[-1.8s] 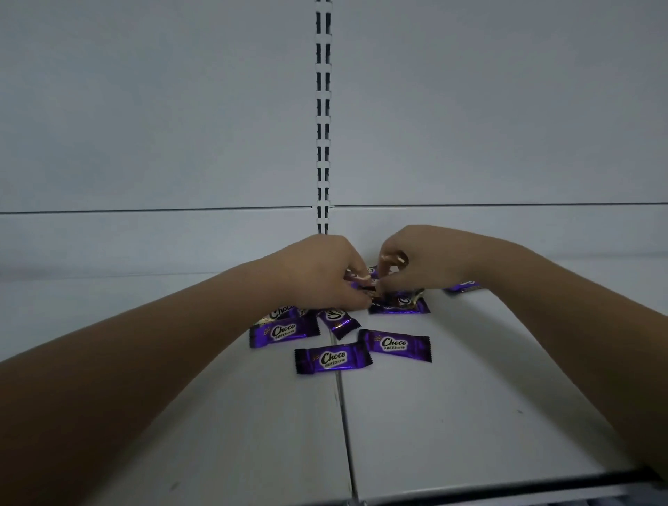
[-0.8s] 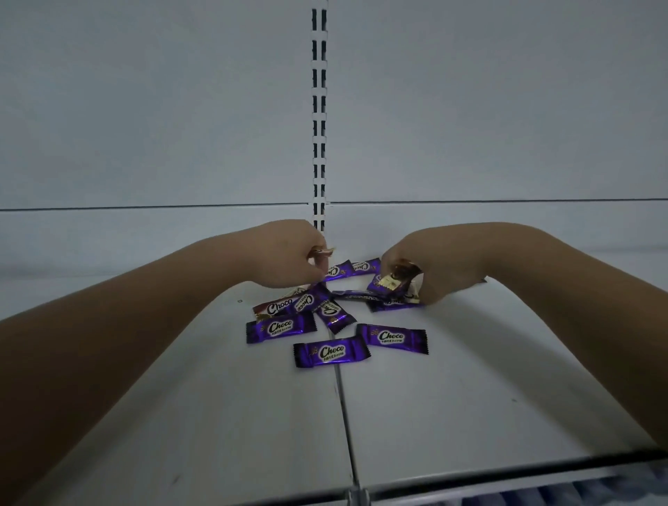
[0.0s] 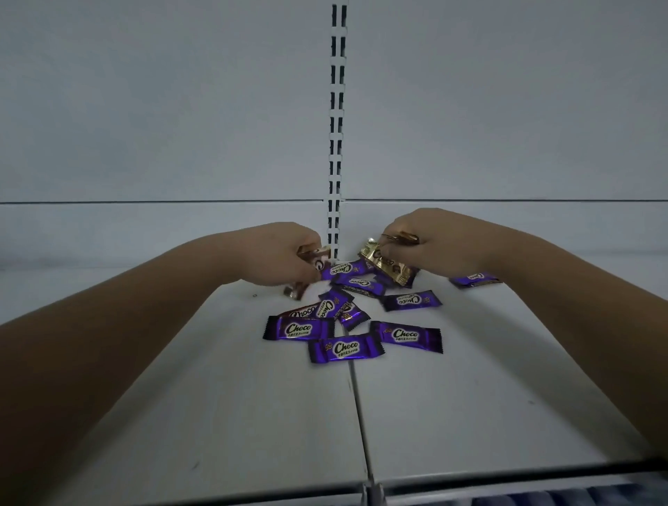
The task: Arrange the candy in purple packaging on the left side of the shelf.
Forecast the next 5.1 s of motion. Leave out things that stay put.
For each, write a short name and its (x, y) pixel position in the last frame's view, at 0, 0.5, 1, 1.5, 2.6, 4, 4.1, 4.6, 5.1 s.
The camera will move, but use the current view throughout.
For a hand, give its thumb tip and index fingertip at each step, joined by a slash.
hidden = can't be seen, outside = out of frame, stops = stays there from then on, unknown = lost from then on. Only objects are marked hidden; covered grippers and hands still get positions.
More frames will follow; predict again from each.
gold candy packets bunch: (311, 261) (303, 278) (301, 270) (286, 301) (102, 271) (93, 288) stops
gold and brown candy packets bunch: (388, 258) (378, 246) (355, 245) (307, 303) (122, 272) (112, 284) stops
purple Choco candy: (299, 329) (299, 329) (299, 329) (299, 329) (299, 329) (299, 329) (299, 329) (316, 329) hidden
purple Choco candy: (407, 336) (407, 336) (407, 336) hidden hidden hidden hidden (393, 334) (388, 314)
left hand: (324, 277)/(303, 269) (324, 317)/(307, 309) (309, 273)/(302, 288) (278, 312)/(272, 310) (95, 289)/(118, 243) (253, 346)/(279, 316) (294, 336)/(316, 303) (309, 325)/(323, 317) (351, 324)/(325, 306)
right hand: (380, 244)/(397, 258) (370, 235)/(375, 256) (334, 252)/(351, 268) (301, 317)/(311, 296) (97, 289)/(134, 244) (272, 329)/(282, 323) (320, 333)/(326, 322) (403, 329)/(378, 317) (357, 354)/(358, 335)

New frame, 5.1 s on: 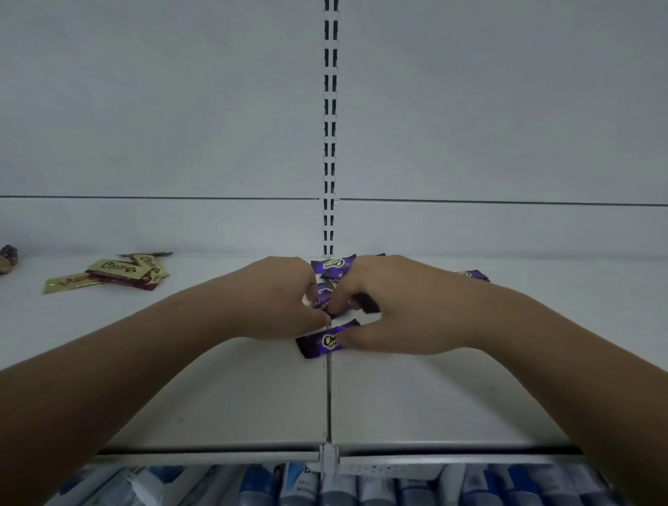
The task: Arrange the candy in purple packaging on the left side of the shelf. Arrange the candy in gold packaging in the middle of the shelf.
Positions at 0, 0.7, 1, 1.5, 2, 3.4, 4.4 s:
purple Choco candy: (328, 340) (343, 319) (361, 301) (381, 288) hidden hidden hidden
purple Choco candy: (364, 303) (370, 306) (395, 307) (430, 308) hidden hidden hidden
pile of purple Choco candies: (332, 276) (341, 280) (365, 275) (379, 268) (383, 264) (175, 330) hidden
left hand: (333, 312)/(313, 296) (336, 284)/(334, 285) (353, 291)/(352, 278) (365, 287)/(367, 238) (379, 288)/(379, 268) outside outside
right hand: (331, 336)/(335, 321) (346, 315)/(346, 303) (358, 298)/(363, 253) (398, 282)/(415, 249) (374, 282)/(375, 266) outside outside

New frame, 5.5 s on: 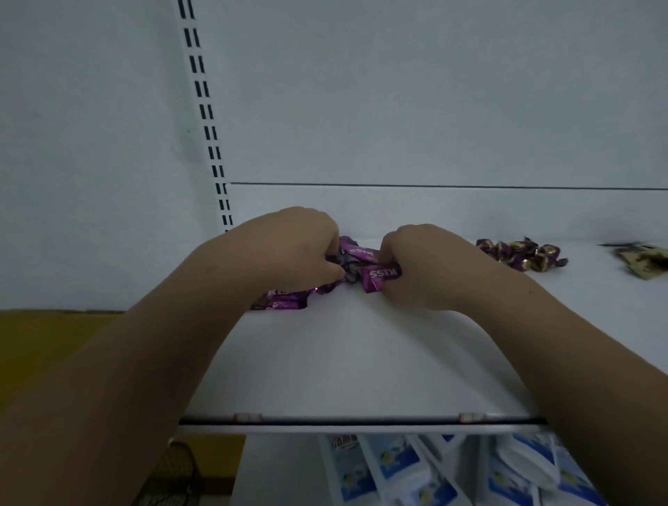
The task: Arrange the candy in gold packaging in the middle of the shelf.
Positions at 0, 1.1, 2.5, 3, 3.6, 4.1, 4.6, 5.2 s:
magenta KISS packet: hidden hidden (305, 242) (329, 246) (311, 244) stops
pile of magenta KISS packets: (344, 268) (399, 289) (414, 285) stops
left hand: (342, 265)/(322, 257) (426, 308)/(395, 292) (277, 255)/(278, 251) (289, 250)/(291, 249) (285, 245)/(295, 247) (283, 247)/(288, 250) (282, 248)/(294, 243) (353, 279)/(357, 263)
right hand: (380, 275)/(384, 263) (398, 338)/(392, 302) (313, 250)/(303, 240) (335, 255)/(325, 251) (323, 245)/(311, 250) (324, 245)/(312, 247) (325, 245)/(316, 244) (392, 251)/(363, 244)

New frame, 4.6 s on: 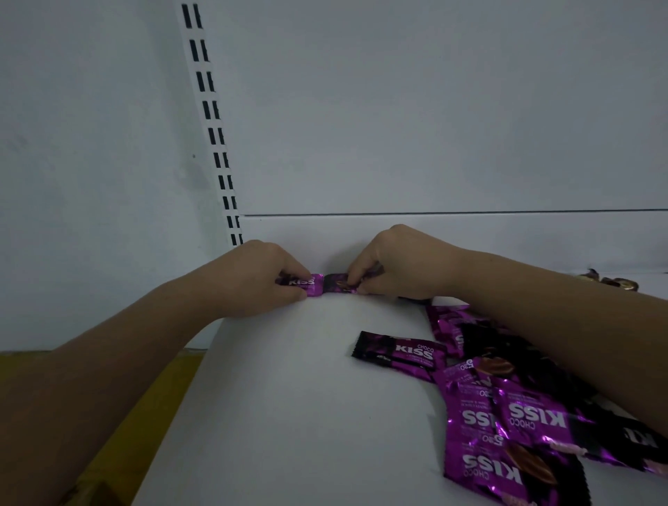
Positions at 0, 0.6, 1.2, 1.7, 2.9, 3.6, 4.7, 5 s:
magenta KISS packet: (401, 354) (401, 355) (304, 314) (296, 311) hidden hidden (298, 310) (298, 310)
magenta KISS packet: hidden (423, 287) (371, 303) (354, 306) hidden hidden (347, 300) (347, 300)
magenta KISS packet: hidden hidden hidden hidden (459, 335) (459, 316) (293, 335) (294, 333)
magenta KISS packet: hidden hidden hidden hidden (484, 319) (491, 259) (352, 327) (356, 325)
left hand: (307, 290)/(319, 282) (403, 338)/(401, 311) (308, 327)/(315, 299) (295, 319)/(302, 304) (455, 317)/(445, 298) (446, 302)/(446, 300) (291, 347)/(307, 330) (297, 346)/(305, 331)
right hand: (357, 285)/(345, 283) (437, 291)/(400, 282) (383, 310)/(368, 293) (359, 313)/(348, 302) (489, 327)/(456, 307) (492, 245)/(482, 244) (363, 333)/(354, 325) (368, 328)/(360, 318)

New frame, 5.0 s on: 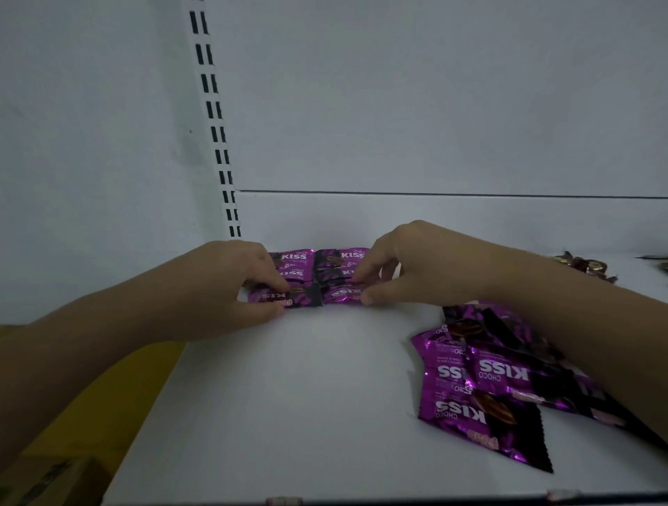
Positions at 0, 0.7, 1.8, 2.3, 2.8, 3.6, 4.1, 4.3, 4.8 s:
magenta KISS packet: (286, 295) hidden (300, 299) stops
magenta KISS packet: hidden (483, 328) (296, 337) (285, 329) (285, 323) (295, 328) (304, 332) stops
magenta KISS packet: hidden (515, 307) (367, 323) (363, 321) (361, 319) (365, 323) (368, 325) stops
magenta KISS packet: (447, 369) (447, 369) (447, 369) (447, 369) (447, 369) (448, 364) (323, 329) (299, 360) (289, 360)
magenta KISS packet: (519, 376) (519, 376) (519, 376) (519, 376) (519, 376) (514, 373) (422, 328) (386, 357) (374, 359)
left hand: (289, 309)/(297, 299) (468, 331)/(473, 320) (299, 354)/(320, 336) (286, 336)/(308, 325) (292, 331)/(302, 327) (477, 355)/(477, 339) (326, 308)/(329, 311) (311, 351)/(306, 341) (298, 395)/(304, 373)
right hand: (356, 296)/(349, 288) (504, 314)/(487, 313) (367, 335)/(355, 327) (364, 331)/(349, 325) (360, 329)/(344, 323) (515, 409)/(500, 347) (410, 313)/(407, 306) (381, 347)/(368, 325) (377, 372)/(362, 352)

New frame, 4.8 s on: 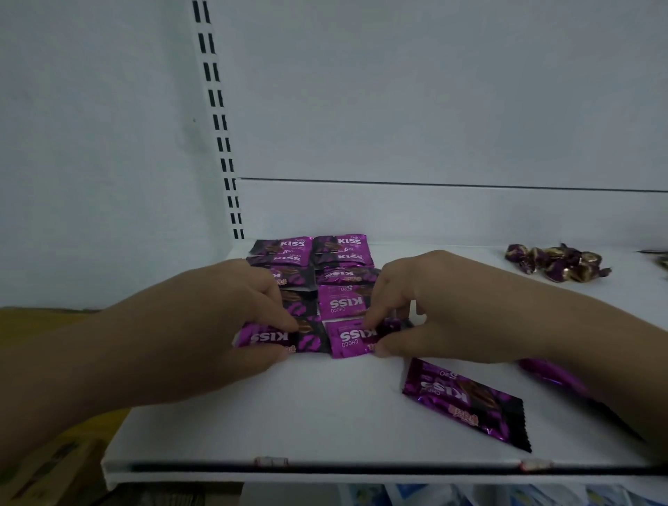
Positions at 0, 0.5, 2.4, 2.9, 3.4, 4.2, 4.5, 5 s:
magenta KISS packet: (282, 336) (305, 339) (292, 329) stops
magenta KISS packet: (467, 402) (467, 402) hidden (269, 377) stops
magenta KISS packet: (564, 383) (564, 383) (375, 368) (379, 361) stops
magenta KISS packet: (482, 321) (482, 321) (482, 321) (482, 321) (482, 313) (425, 254) (407, 256) (418, 254)
magenta KISS packet: (523, 334) (523, 334) (523, 334) (523, 334) (548, 332) (551, 321) (472, 255) (462, 250)
left hand: (288, 367)/(296, 349) (345, 364)/(343, 340) unknown
right hand: (365, 349)/(353, 332) (415, 318)/(400, 309) (373, 395)/(332, 345) (461, 290)/(440, 278) (567, 358)/(533, 317) (546, 313)/(547, 302) (475, 247)/(463, 237) (454, 255)/(441, 251)

